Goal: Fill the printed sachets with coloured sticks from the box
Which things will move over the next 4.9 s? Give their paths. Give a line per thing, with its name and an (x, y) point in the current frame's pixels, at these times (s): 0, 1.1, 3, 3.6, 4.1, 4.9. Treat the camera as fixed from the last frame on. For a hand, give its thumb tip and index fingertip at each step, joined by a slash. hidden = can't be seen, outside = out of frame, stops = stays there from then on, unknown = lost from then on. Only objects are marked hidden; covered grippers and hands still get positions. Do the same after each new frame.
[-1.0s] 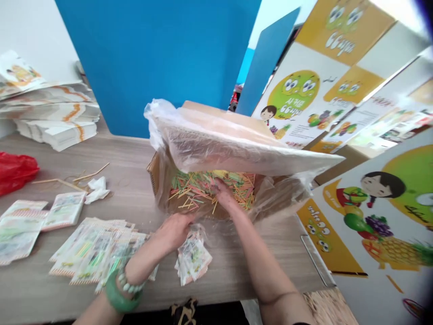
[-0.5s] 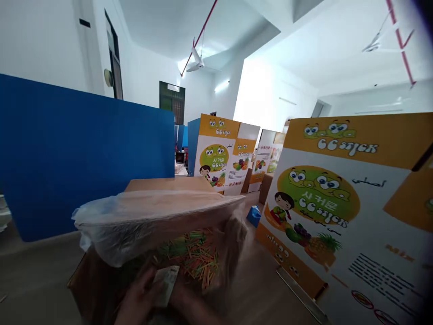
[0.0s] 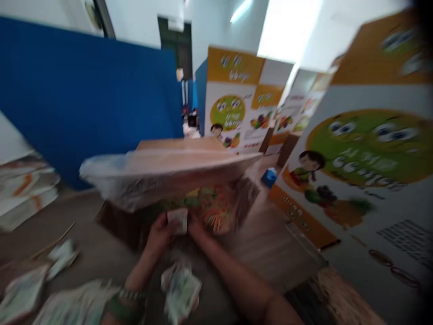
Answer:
printed sachet: (177, 221) (168, 237) (166, 248) (93, 308) hidden hidden
left hand: (179, 221)/(177, 217) (169, 235)/(168, 238) (177, 240)/(175, 241) (104, 297)/(103, 288) (115, 294)/(130, 277) (135, 267)/(145, 267)

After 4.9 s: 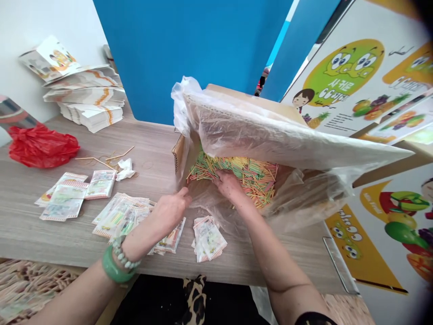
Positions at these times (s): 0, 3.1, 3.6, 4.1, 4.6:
printed sachet: hidden hidden hidden (196, 220) (212, 200)
bunch of coloured sticks: hidden (224, 180) (218, 187) (225, 183) (228, 197)
left hand: (180, 202)/(186, 206) (220, 177)/(223, 168) (210, 228)/(201, 214) (196, 225)/(197, 206) (222, 201)/(216, 182)
right hand: (214, 179)/(213, 175) (218, 183)/(214, 178) (219, 189)/(215, 188) (223, 185)/(221, 188) (221, 200)/(224, 205)

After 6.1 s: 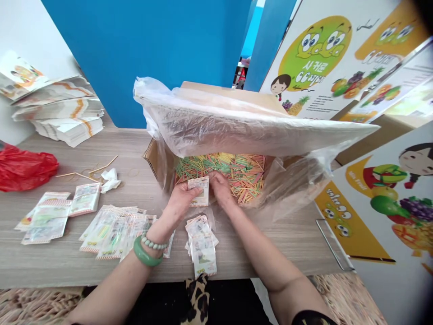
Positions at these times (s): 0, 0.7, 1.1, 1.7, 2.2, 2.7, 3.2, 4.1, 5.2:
printed sachet: (198, 191) (199, 191) (200, 195) (199, 201) (199, 199) (198, 202) (200, 197) (151, 233) (141, 237)
bunch of coloured sticks: hidden (216, 182) (220, 175) (206, 182) (201, 186) (198, 202) (201, 197) (152, 237) (145, 238)
left hand: (208, 189)/(204, 184) (206, 187)/(203, 186) (207, 193)/(200, 197) (207, 194)/(201, 198) (207, 193)/(201, 200) (200, 174)/(204, 180) (205, 194)/(201, 197) (157, 217)/(158, 228) (190, 233)/(188, 228)
right hand: (210, 177)/(209, 182) (214, 175)/(213, 175) (223, 160)/(223, 166) (212, 167)/(212, 173) (202, 175)/(200, 183) (218, 174)/(215, 169) (208, 198)/(207, 192) (180, 222)/(178, 225) (218, 231)/(216, 236)

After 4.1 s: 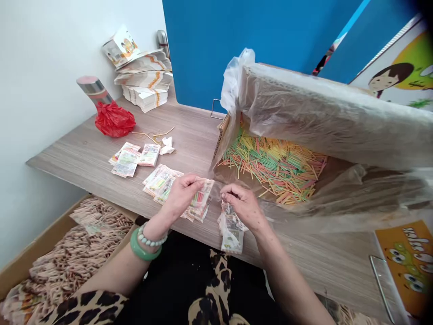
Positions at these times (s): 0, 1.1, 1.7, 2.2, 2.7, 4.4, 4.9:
printed sachet: (202, 194) (189, 196) (189, 196) hidden hidden hidden hidden
printed sachet: hidden (240, 219) (241, 194) (223, 183) (213, 181) (303, 199) (262, 195)
stack of empty printed sachets: (231, 229) (236, 222) (233, 219) stops
bunch of coloured sticks: (200, 198) (188, 199) hidden hidden hidden hidden hidden
left hand: (208, 183)/(206, 193) (225, 209)/(222, 205) (242, 190)/(234, 192) (228, 186)/(227, 188) (219, 187)/(219, 189) (286, 192)/(280, 191) (256, 186)/(247, 176)
right hand: (225, 195)/(222, 197) (252, 218)/(247, 221) (241, 180)/(249, 192) (233, 154)/(232, 159) (227, 150)/(228, 147) unknown

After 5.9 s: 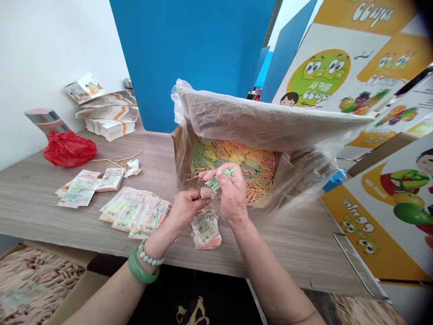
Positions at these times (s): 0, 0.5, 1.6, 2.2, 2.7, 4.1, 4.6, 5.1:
printed sachet: (206, 200) (205, 211) (172, 229) (167, 218) (160, 216) stops
printed sachet: hidden hidden hidden (203, 225) (203, 206) (221, 186) (208, 186) (206, 194)
bunch of coloured sticks: (219, 179) (209, 190) (174, 232) (165, 218) (158, 221) stops
left hand: (213, 200)/(209, 204) (209, 199)/(210, 205) (180, 219)/(178, 230) (162, 208)/(164, 205) (206, 205)/(203, 206) (217, 183)/(220, 185) (213, 183)/(212, 180) unknown
right hand: (220, 170)/(220, 173) (203, 192)/(202, 194) (204, 225)/(204, 228) (213, 224)/(213, 226) (211, 197)/(211, 212) unknown

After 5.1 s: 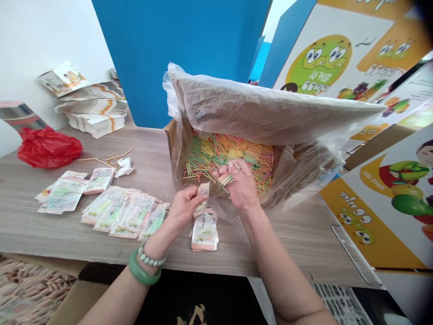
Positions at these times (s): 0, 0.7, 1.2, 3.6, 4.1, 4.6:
printed sachet: (204, 194) (202, 209) (204, 209) hidden hidden hidden
printed sachet: (204, 231) (204, 231) (204, 231) hidden hidden (203, 221)
bunch of coloured sticks: (226, 179) (213, 187) (207, 199) hidden hidden hidden
right hand: (227, 165)/(229, 167) (220, 170)/(219, 176) (210, 185)/(212, 191) unknown

